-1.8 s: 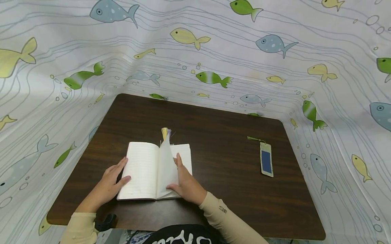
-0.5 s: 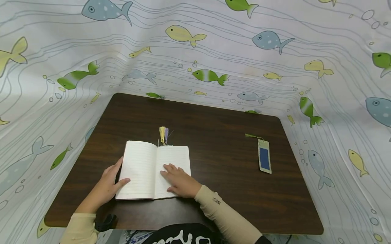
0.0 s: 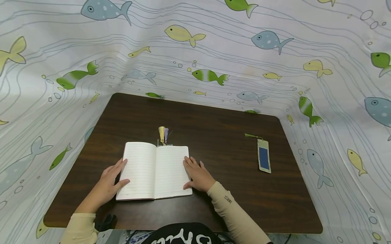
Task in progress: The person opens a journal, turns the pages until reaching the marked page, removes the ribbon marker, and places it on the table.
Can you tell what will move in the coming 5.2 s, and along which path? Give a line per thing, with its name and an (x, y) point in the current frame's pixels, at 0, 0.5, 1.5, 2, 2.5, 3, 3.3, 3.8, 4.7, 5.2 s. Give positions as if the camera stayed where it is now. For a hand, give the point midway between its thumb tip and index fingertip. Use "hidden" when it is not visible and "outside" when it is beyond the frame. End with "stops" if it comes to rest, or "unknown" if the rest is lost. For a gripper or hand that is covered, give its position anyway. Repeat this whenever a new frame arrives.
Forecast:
left hand: (124, 171) (124, 171) (123, 171) (118, 165) (121, 169) stops
right hand: (180, 176) (178, 176) (169, 167) (148, 188) (147, 192) (173, 179) (179, 176) (177, 175) (152, 187) (153, 179)

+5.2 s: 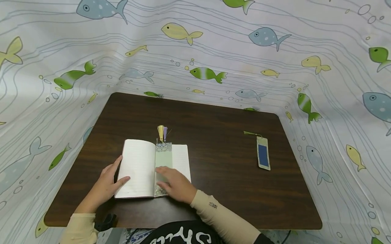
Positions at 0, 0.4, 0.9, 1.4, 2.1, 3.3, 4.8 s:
pale green bookmark with tassel: (163, 168) (163, 168) (157, 169) (226, 148) (241, 151) stops
right hand: (152, 178) (166, 167) (157, 170) (225, 148) (236, 150) (176, 172) (175, 178)

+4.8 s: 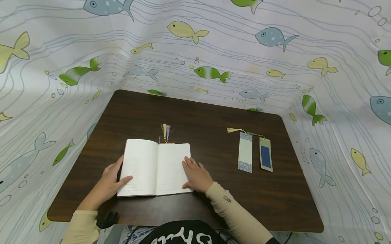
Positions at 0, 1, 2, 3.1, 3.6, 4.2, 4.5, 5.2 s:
right hand: (178, 177) (180, 169) (146, 190) (182, 177) (180, 171) (180, 175) (179, 169) (150, 183)

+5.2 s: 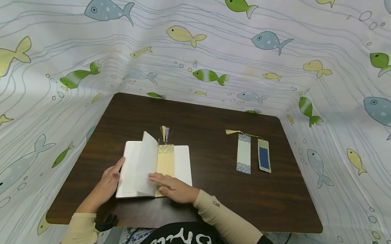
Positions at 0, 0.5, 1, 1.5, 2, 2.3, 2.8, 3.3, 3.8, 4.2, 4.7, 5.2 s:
yellow bookmark with tassel: (166, 169) (164, 170) (164, 170) (180, 160) (220, 151) stops
right hand: (149, 184) (156, 172) (165, 167) (180, 161) (218, 153) (220, 152) (182, 170) (179, 178) (176, 169) (172, 161) (142, 196) (165, 182)

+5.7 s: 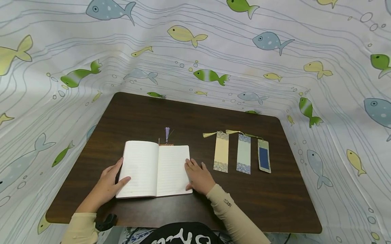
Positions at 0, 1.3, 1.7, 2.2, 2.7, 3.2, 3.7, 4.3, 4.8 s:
left hand: (121, 168) (118, 166) (119, 167) (125, 171) (128, 173) (128, 174) (128, 174) (123, 175) (119, 163)
right hand: (181, 177) (149, 185) (143, 194) (141, 195) (162, 182) (181, 176) (176, 165) (146, 188) (142, 192)

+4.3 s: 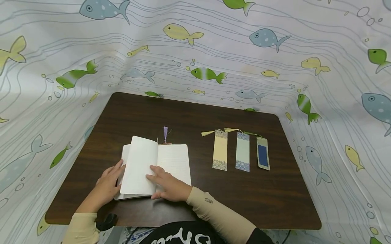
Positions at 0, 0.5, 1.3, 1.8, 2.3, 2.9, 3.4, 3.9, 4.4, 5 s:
left hand: (121, 175) (117, 164) (127, 177) (128, 177) (128, 176) (121, 171) (126, 173) (127, 178) stops
right hand: (144, 188) (140, 192) (170, 178) (178, 175) (175, 166) (144, 193) (143, 195) (175, 180) (178, 176) (168, 168)

